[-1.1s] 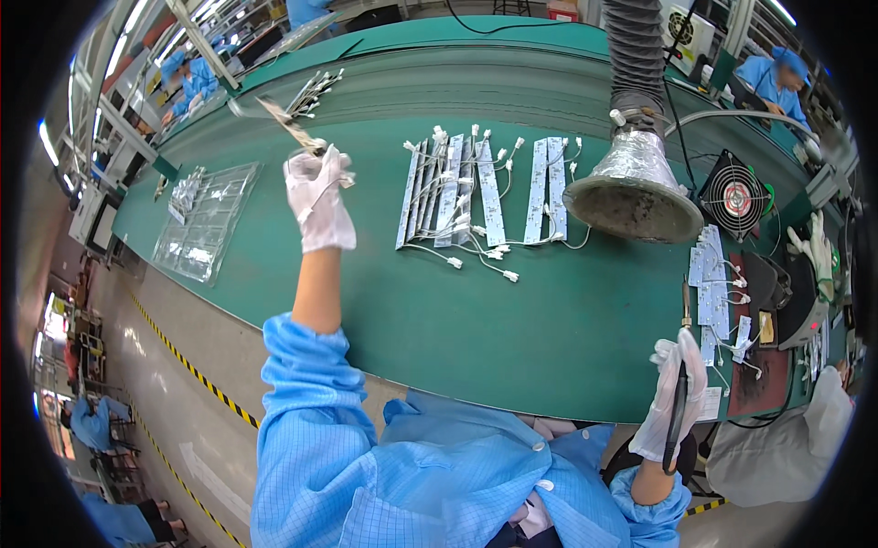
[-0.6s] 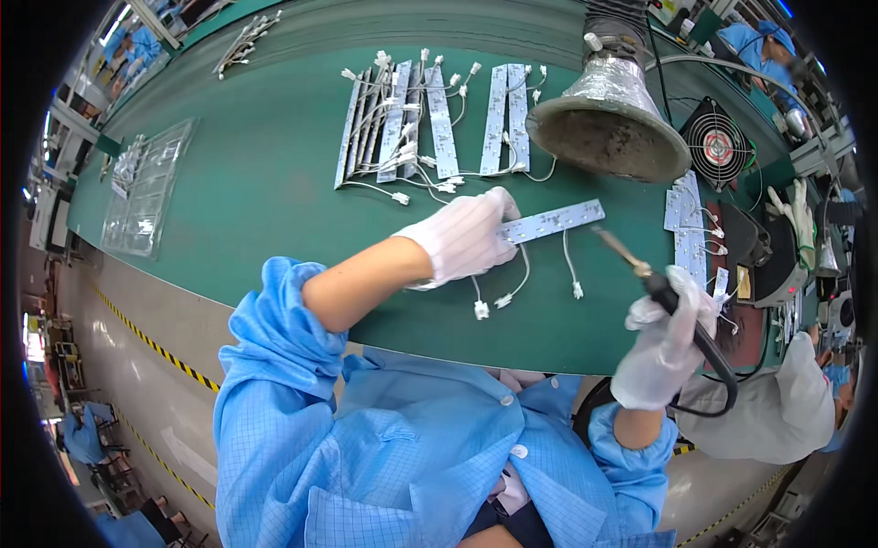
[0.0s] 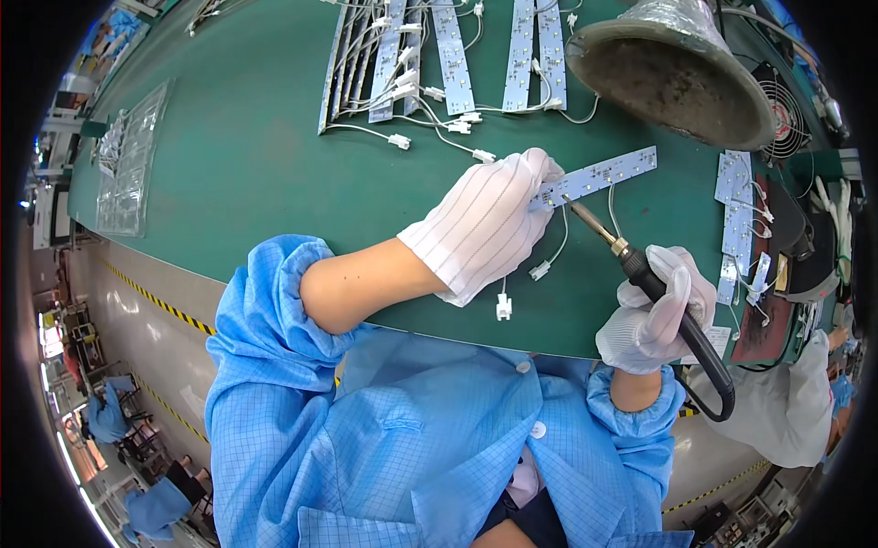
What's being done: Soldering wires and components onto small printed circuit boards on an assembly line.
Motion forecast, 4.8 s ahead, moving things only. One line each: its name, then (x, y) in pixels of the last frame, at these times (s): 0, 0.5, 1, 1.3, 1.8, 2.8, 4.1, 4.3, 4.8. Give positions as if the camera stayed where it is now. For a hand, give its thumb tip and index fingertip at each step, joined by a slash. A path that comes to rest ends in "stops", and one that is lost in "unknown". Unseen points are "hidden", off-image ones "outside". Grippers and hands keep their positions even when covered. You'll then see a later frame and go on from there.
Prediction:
long pale blue LED circuit board with white wires: (556, 193) (560, 194) (562, 193) (559, 192) (560, 191) (539, 212) (536, 210) stops
left hand: (535, 213)/(545, 188) (542, 210)/(545, 189) (537, 210)/(544, 186) (535, 210)/(544, 185) (534, 209)/(544, 183) (563, 227)/(549, 202) (558, 220)/(537, 192) stops
right hand: (647, 277)/(671, 258) (652, 284)/(653, 252) (651, 284)/(655, 253) (649, 291)/(656, 255) (647, 290)/(647, 261) (660, 293)/(672, 261) (662, 295)/(662, 263) (660, 295)/(661, 262) (660, 286)/(666, 252)

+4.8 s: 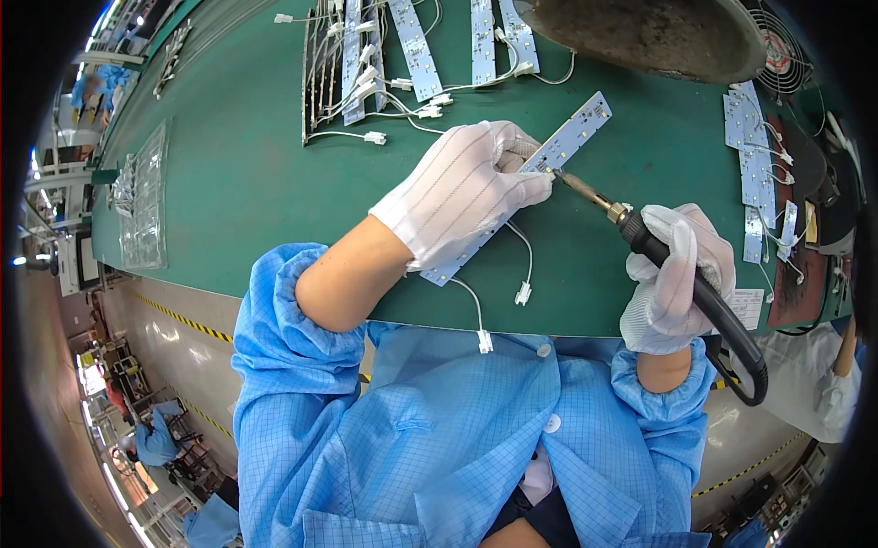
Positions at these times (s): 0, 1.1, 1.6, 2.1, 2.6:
long pale blue LED circuit board with white wires: (521, 182) (487, 235) stops
left hand: (543, 192)/(524, 163) (547, 203)/(554, 188) (541, 203)/(549, 187) (543, 203)/(549, 185) (552, 189)/(547, 153)
right hand: (668, 247)/(669, 207) (666, 255)/(679, 215) (681, 264)/(681, 215) (679, 256)/(679, 207) (652, 246)/(695, 216)

